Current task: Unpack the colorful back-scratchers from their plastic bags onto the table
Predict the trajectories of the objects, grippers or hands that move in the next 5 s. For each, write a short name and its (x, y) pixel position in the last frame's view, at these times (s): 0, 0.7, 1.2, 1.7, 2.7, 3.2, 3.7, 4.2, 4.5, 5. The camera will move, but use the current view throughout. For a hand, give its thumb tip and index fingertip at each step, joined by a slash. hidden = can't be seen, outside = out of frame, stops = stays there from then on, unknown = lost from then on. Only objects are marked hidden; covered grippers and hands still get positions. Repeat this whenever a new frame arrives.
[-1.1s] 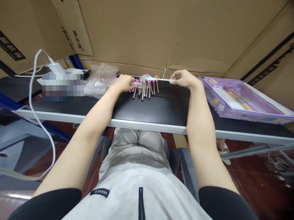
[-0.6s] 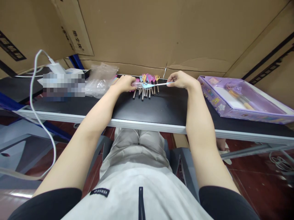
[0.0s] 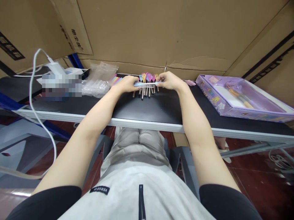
light blue back-scratcher: (151, 84) (141, 84) (136, 83) (135, 83) (139, 86) (130, 74) (134, 77) (144, 91) (144, 82) (145, 73)
clear plastic bag: (137, 84) (134, 83) (135, 84) (134, 83) (138, 86) (129, 72) (132, 76) (147, 92) (144, 79) (146, 72)
left hand: (137, 88)/(137, 85) (133, 86)/(133, 85) (136, 86)/(137, 86) (134, 86)/(136, 85) (137, 87)/(140, 87) (142, 85)/(147, 87) (146, 85)/(151, 84) (145, 85)/(151, 80) (144, 84)/(144, 70) (145, 77)/(144, 72)
right hand: (154, 86)/(156, 85) (150, 86)/(155, 85) (145, 86)/(147, 84) (147, 86)/(150, 85) (141, 91)/(147, 88) (143, 95)/(147, 94) (143, 88)/(152, 87) (140, 90)/(149, 89) (140, 83)/(148, 82) (137, 82)/(146, 82)

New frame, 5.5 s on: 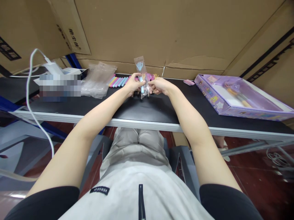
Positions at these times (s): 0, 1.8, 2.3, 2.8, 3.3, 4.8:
light blue back-scratcher: (142, 79) (142, 85) (136, 82) (135, 80) (135, 80) (132, 87)
clear plastic bag: (142, 77) (143, 85) (135, 83) (135, 82) (135, 82) (134, 87)
pink header label: (189, 82) (189, 82) (189, 82) (186, 80) (186, 80) (182, 64)
left hand: (144, 82)/(142, 76) (141, 88)/(141, 80) (133, 84)/(133, 75) (132, 83)/(132, 76) (133, 84)/(133, 77) (126, 90)/(129, 88)
right hand: (145, 83)/(148, 86) (177, 81)/(174, 79) (193, 84)/(190, 80) (190, 83)/(189, 82) (190, 85)/(189, 82) (185, 67)/(183, 69)

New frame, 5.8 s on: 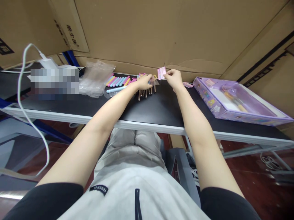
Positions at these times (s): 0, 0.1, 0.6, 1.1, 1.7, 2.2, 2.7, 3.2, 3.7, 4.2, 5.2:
pink header label: (162, 73) (161, 74) (155, 77) (157, 79) (156, 77) (155, 78) (154, 79) (154, 80) (154, 81) stops
left hand: (150, 86)/(153, 81) (148, 88)/(152, 83) (148, 91)/(154, 82) (154, 89)/(151, 79) (153, 84)/(152, 80) (149, 79)/(149, 82) (149, 78)/(148, 81) (151, 79)/(149, 81) (149, 78)/(149, 81) stops
right hand: (164, 76)/(165, 76) (163, 77)/(164, 76) (155, 79)/(160, 78) (157, 81)/(161, 77) (157, 80)/(162, 77) (156, 82)/(160, 77) (154, 80)/(156, 79) (152, 82)/(155, 80) (151, 81)/(151, 80) (153, 83)/(155, 83) (154, 85)/(157, 83)

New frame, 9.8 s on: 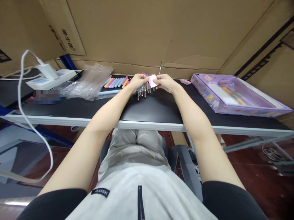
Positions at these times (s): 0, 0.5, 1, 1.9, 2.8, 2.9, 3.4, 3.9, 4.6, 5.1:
light blue back-scratcher: (119, 91) (118, 91) (119, 91) (121, 89) (122, 88) (122, 88) (122, 89) (122, 89) (122, 88) (141, 81)
clear plastic bag: (119, 92) (118, 93) (119, 92) (121, 91) (122, 90) (122, 90) (122, 90) (122, 90) (122, 90) (142, 81)
pink header label: (153, 81) (153, 81) (152, 79) (153, 78) (152, 78) (152, 78) (152, 79) (151, 79) (151, 78) (158, 73)
left hand: (149, 78)/(147, 81) (149, 79)/(148, 80) (150, 80)/(147, 79) (153, 89)/(151, 77) (151, 87)/(151, 75) (151, 87)/(150, 74) (151, 87)/(151, 75) (153, 87)/(152, 76) (153, 85)/(150, 71) (143, 81)/(143, 78)
right hand: (148, 82)/(153, 80) (148, 82)/(154, 79) (150, 81)/(156, 79) (154, 79)/(157, 78) (153, 77)/(157, 77) (152, 76)/(156, 77) (154, 79)/(156, 78) (149, 73)/(156, 77) (151, 78)/(155, 78) (156, 67)/(162, 73)

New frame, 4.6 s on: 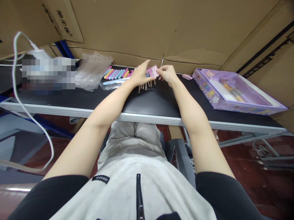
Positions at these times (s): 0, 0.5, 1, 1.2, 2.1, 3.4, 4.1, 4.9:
light blue back-scratcher: (122, 81) (142, 74) (114, 45) (111, 48) (124, 54) (128, 60) (130, 63) (140, 68)
clear plastic bag: (122, 82) (143, 74) (115, 38) (111, 40) (120, 48) (125, 57) (129, 60) (140, 68)
pink header label: (153, 71) (160, 66) outside (87, 0) (90, 26) (96, 43) (105, 47) (124, 47)
left hand: (155, 79)/(152, 63) (144, 74)/(144, 71) (145, 31)/(138, 35) (113, 19)/(118, 24) (112, 45)/(114, 46) (115, 54)/(115, 54) (123, 48)/(122, 53) (138, 66)/(137, 64)
right hand: (152, 71)/(157, 71) (158, 60)/(165, 66) (148, 60)/(154, 68) (139, 76)/(142, 76) (142, 66)/(148, 69) (145, 71)/(152, 71) (145, 73)/(149, 75) unknown

